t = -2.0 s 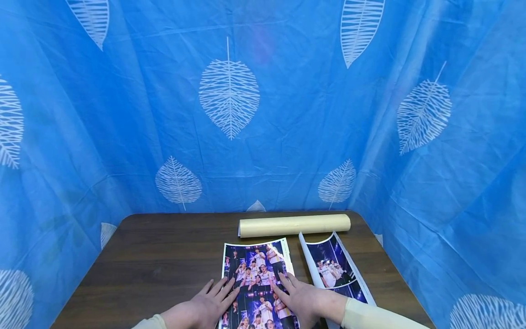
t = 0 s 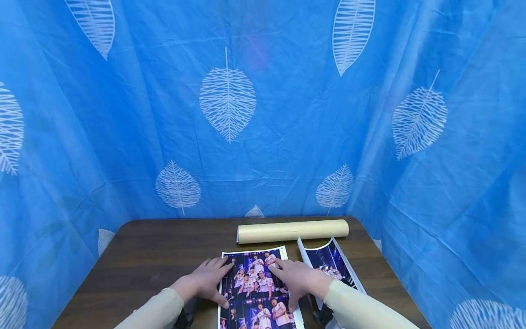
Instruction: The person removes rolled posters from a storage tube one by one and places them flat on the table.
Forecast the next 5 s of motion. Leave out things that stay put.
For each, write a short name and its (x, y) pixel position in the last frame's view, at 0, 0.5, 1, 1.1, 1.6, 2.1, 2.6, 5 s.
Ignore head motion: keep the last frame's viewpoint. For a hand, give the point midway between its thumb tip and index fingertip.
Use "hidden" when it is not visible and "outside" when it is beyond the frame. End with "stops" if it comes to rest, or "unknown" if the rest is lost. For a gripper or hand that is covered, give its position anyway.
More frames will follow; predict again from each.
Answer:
left hand: (234, 287) (231, 283) (230, 283) (230, 283) (230, 283) (229, 283) (230, 288) (238, 313)

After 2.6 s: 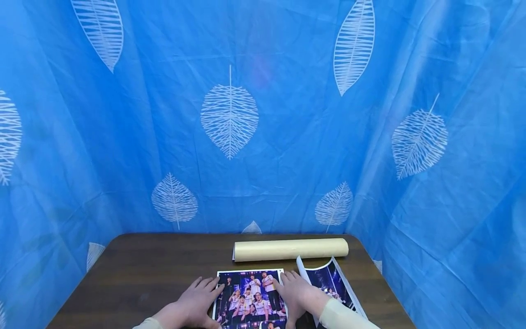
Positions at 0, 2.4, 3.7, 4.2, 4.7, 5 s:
left hand: (225, 309) outside (230, 280) (218, 247) (226, 244) (229, 244)

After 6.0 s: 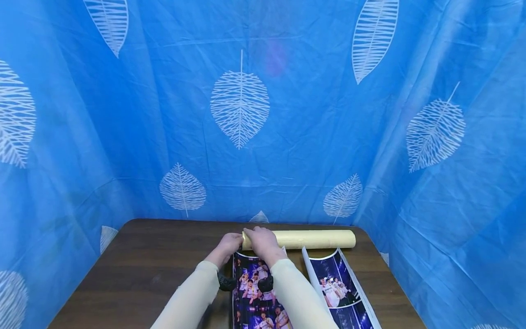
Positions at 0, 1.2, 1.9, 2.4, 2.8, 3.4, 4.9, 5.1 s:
left hand: (245, 240) (245, 245) (245, 245) (242, 246) (241, 244) (235, 242) (231, 241) (231, 242)

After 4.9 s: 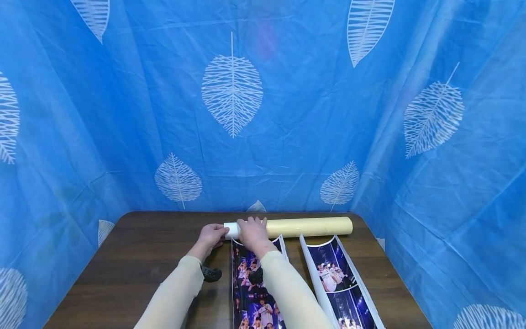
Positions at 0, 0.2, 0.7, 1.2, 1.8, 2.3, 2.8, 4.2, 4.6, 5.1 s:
white rolled poster: (233, 230) (233, 230) (231, 231) (230, 230) (228, 230) (227, 231) (226, 232) (221, 231) (220, 232) (218, 234)
left hand: (228, 230) (228, 230) (224, 230) (221, 229) (218, 229) (216, 229) (213, 230) (203, 229) (200, 230) (197, 233)

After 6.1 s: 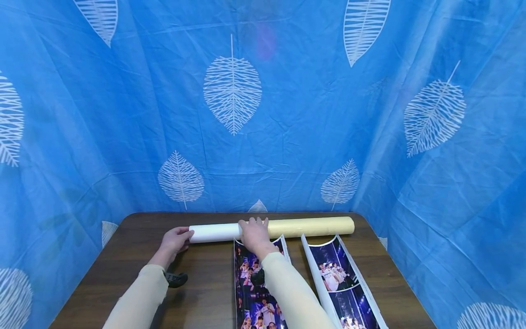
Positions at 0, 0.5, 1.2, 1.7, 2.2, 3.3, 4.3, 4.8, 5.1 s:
white rolled poster: (215, 233) (215, 232) (214, 232) (212, 233) (209, 232) (206, 231) (204, 231) stops
left hand: (191, 231) (190, 230) (189, 231) (184, 231) (180, 231) (172, 231) (167, 230) (163, 230) (162, 230)

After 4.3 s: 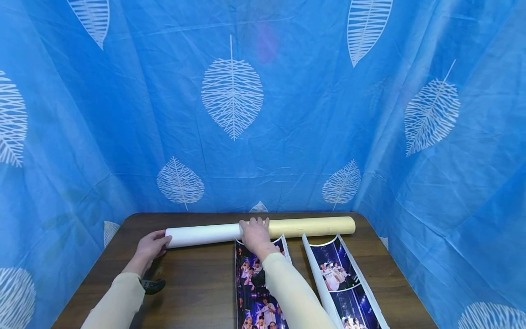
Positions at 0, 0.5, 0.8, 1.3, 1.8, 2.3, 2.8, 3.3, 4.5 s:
white rolled poster: (205, 235) (203, 235) (201, 235) (200, 236) (198, 236) (196, 239) (195, 243) (194, 243) (185, 239)
left hand: (167, 235) (164, 235) (162, 236) (158, 237) (154, 239) (151, 242) (146, 247) (143, 248) (132, 240)

